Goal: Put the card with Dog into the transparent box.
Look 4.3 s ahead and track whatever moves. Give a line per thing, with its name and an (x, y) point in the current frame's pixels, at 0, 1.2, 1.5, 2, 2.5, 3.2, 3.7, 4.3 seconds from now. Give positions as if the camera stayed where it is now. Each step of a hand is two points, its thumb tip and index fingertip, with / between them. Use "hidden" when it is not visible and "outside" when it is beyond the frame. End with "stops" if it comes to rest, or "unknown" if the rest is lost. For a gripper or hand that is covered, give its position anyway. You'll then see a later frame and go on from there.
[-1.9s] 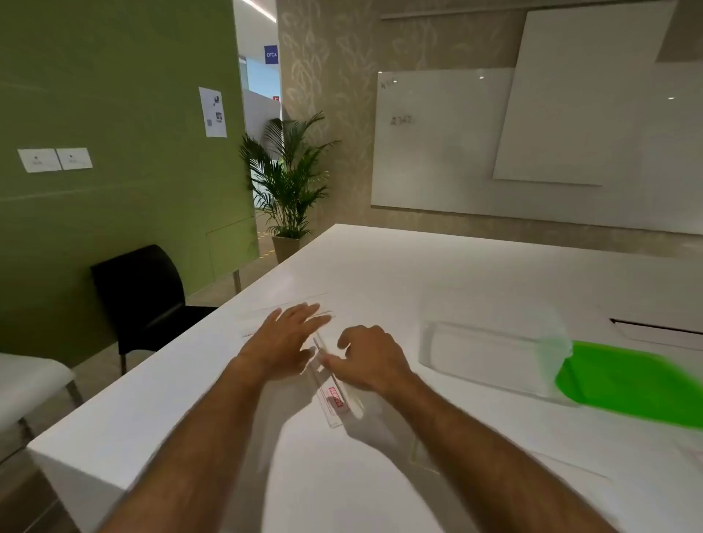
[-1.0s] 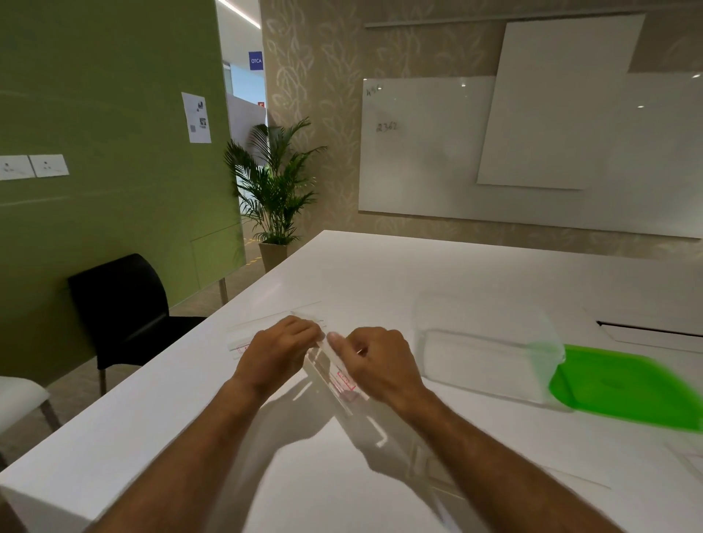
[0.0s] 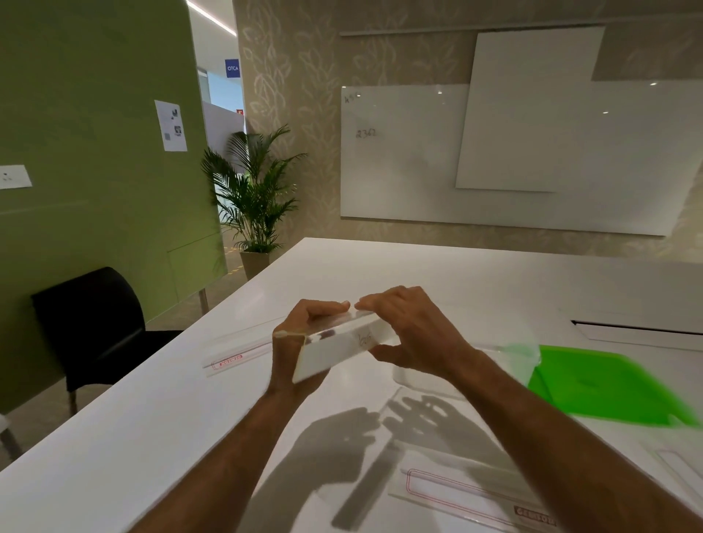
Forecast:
clear card holder labeled Dog: (341, 341) (455, 306) (455, 319) (451, 344) stops
left hand: (353, 325)/(340, 313) (420, 309)/(426, 290) (422, 321)/(426, 304) (416, 344)/(425, 326) (415, 343)/(425, 327) (432, 288)/(412, 247) (384, 293)/(354, 244) (281, 308)/(243, 262)
right hand: (375, 349)/(363, 306) (486, 318)/(474, 301) (487, 326)/(473, 315) (481, 352)/(470, 333) (479, 350)/(468, 336) (458, 283)/(486, 239) (435, 293)/(464, 244) (331, 304)/(351, 253)

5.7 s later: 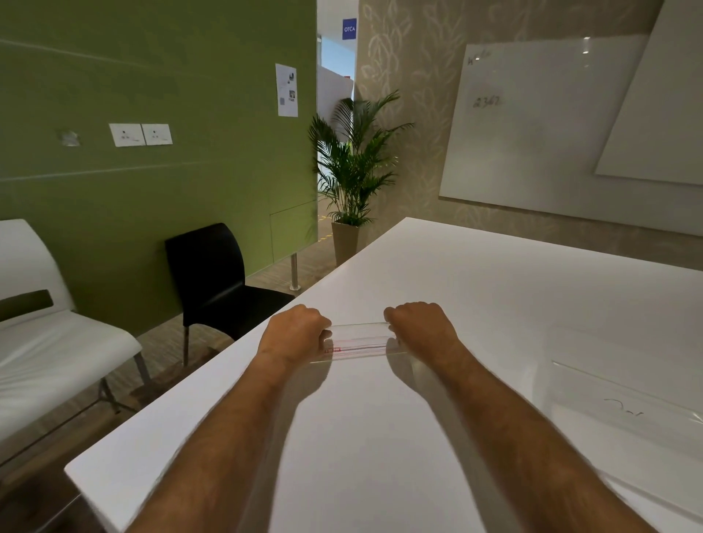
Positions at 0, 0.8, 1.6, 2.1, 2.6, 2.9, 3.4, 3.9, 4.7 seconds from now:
clear card holder labeled Cat: (358, 341) (395, 315) (445, 331) (518, 325) (631, 346) (671, 364) (661, 402) (642, 442) (632, 454)
left hand: (327, 327)/(318, 334) (346, 306)/(354, 311) unknown
right hand: (406, 326)/(401, 325) (429, 315)/(440, 311) (471, 344)/(474, 278) (565, 362)/(569, 302) (685, 400)/(695, 330) outside outside outside (701, 392)/outside

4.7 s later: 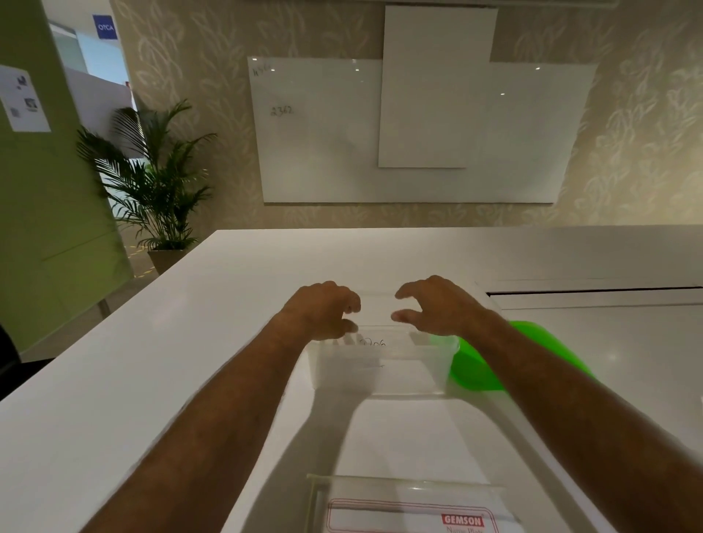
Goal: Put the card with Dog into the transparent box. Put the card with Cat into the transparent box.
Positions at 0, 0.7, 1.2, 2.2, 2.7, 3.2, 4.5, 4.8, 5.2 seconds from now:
clear card holder labeled Elephant: (406, 509) (406, 509) (406, 509) (405, 467) (420, 416) (417, 390) (376, 319) (379, 309) (378, 303)
left hand: (355, 322)/(355, 302) (373, 325)/(340, 260) (379, 399)/(350, 323) (381, 441)/(381, 435) (399, 424)/(387, 374) (384, 375)/(379, 345) (346, 328)/(314, 276) (349, 316)/(326, 270) (347, 314)/(336, 287)
right hand: (392, 313)/(398, 290) (396, 330)/(424, 263) (401, 387)/(430, 310) (424, 463)/(432, 455) (428, 441)/(427, 395) (419, 356)/(415, 361) (426, 345)/(413, 291) (424, 336)/(413, 284) (416, 330)/(408, 286)

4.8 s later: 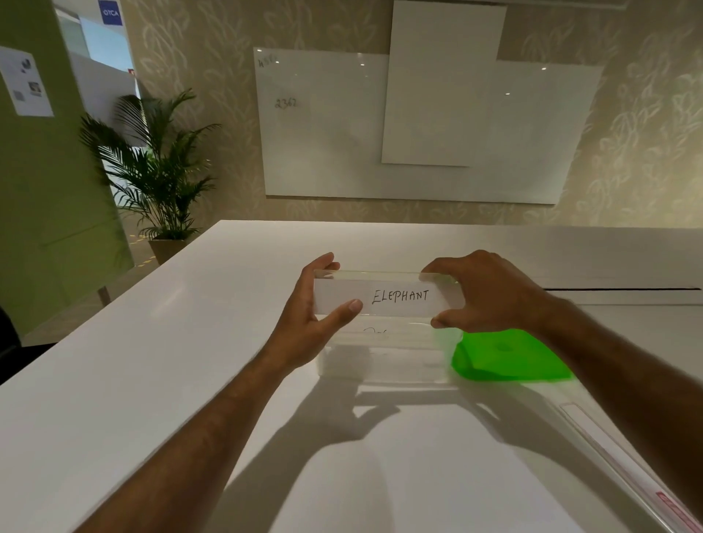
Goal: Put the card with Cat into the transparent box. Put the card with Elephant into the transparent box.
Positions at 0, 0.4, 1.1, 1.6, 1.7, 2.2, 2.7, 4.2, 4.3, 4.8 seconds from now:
clear card holder labeled Elephant: (387, 296) (384, 290) (381, 311) (382, 324) stops
left hand: (357, 302)/(335, 258) (353, 302)/(343, 276) (348, 322)/(347, 298) (345, 337)/(348, 312) (345, 337)/(348, 312) (371, 297)/(369, 276) (384, 286)/(357, 235) (594, 412)/(604, 349) (598, 421)/(617, 372) (603, 419)/(621, 404)
right hand: (429, 324)/(420, 273) (421, 318)/(413, 277) (411, 323)/(405, 300) (412, 337)/(405, 315) (412, 337)/(405, 315) (400, 278)/(405, 254) (421, 283)/(455, 233) (642, 406)/(675, 379) (639, 435)/(659, 421) (672, 445)/(693, 469)

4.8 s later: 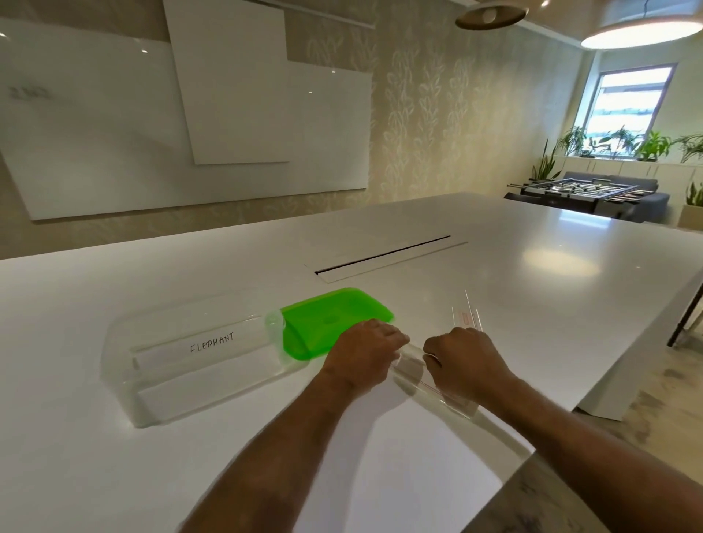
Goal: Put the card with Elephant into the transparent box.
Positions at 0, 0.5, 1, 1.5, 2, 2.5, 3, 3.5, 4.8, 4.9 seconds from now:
clear card holder labeled Giraffee: (420, 368) (401, 358) (387, 355) (346, 345) (298, 288) (215, 296) (197, 323) (209, 359) (216, 367) (216, 367)
left hand: (395, 350)/(404, 334) (372, 350)/(380, 345) (354, 325)/(350, 328) (331, 329)/(323, 320) (221, 311)/(224, 278) (169, 309)/(160, 284) (149, 340)/(150, 319) (151, 364)/(158, 355) (194, 293)/(142, 242) (194, 296)/(137, 242)
right hand: (432, 350)/(444, 361) (405, 353)/(418, 354) (407, 346)/(385, 294) (367, 339)/(346, 302) (332, 304)/(314, 260) (260, 311)/(245, 269) (245, 311)/(227, 299) (251, 333)/(240, 336) (215, 297)/(235, 232) (219, 298)/(240, 233)

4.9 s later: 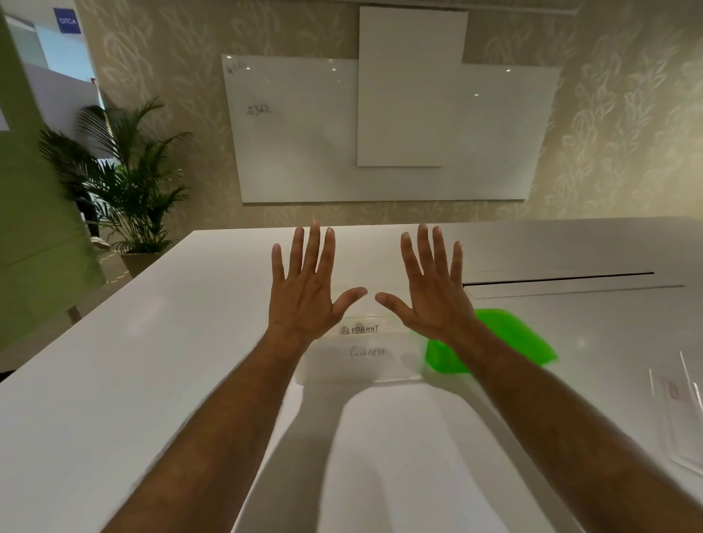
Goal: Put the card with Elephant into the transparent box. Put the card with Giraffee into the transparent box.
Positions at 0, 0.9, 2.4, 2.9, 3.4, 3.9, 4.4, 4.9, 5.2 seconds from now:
clear card holder with white card: (677, 407) (677, 407) outside (673, 381) (618, 350) (629, 301) (602, 296) (561, 291) (538, 302)
left hand: (361, 286)/(326, 231) (464, 300)/(425, 237) outside/(666, 407) (642, 388)/(618, 363) (581, 380)/(571, 325) (524, 338)/(531, 292) (537, 337)/(540, 270) (535, 304)/(519, 277) (499, 317)/(493, 296)
right hand: (380, 292)/(409, 235) (490, 311)/(531, 256) (685, 397)/(660, 384) (685, 380)/(686, 384) (626, 356)/(623, 352) (610, 354)/(676, 269) (540, 315)/(575, 286) (527, 302)/(545, 270) (521, 306)/(516, 282)

